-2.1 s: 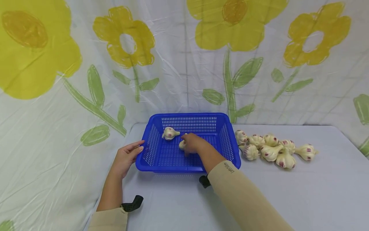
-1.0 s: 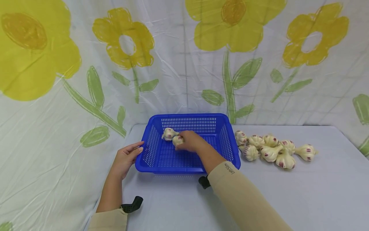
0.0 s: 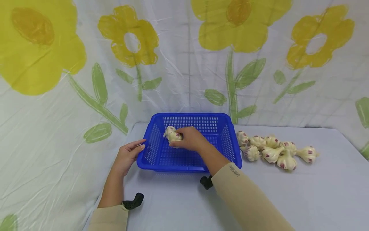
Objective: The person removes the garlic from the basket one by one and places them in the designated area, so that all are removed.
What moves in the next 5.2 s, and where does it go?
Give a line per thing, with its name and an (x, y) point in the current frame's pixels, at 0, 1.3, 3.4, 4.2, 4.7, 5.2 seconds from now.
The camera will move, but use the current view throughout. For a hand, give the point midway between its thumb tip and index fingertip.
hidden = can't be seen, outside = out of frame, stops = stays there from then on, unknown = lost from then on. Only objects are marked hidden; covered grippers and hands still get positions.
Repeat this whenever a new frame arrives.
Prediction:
white garlic bulb: (175, 137) (233, 130) (307, 162) (304, 165) stops
right hand: (169, 142) (228, 130) (306, 158) stops

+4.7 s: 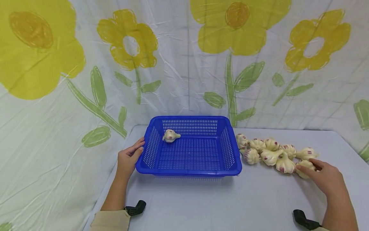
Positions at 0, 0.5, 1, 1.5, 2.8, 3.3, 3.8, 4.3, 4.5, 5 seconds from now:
white garlic bulb: (170, 136) (170, 136) (170, 136) (170, 136) (177, 139) (182, 143) stops
right hand: (303, 161) (304, 160) (284, 127) (203, 111) (167, 137) (175, 141) (179, 143) stops

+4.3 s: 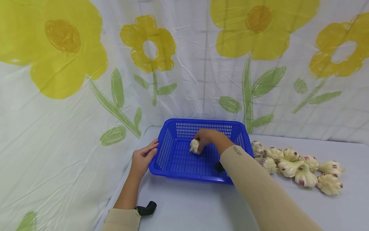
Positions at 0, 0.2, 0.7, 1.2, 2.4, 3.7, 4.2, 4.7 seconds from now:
white garlic bulb: (195, 146) (195, 146) (195, 145) (195, 137) (265, 126) (357, 176) (354, 183) hidden
right hand: (192, 147) (192, 147) (193, 148) (191, 140) (260, 126) (353, 172) (349, 181) unknown

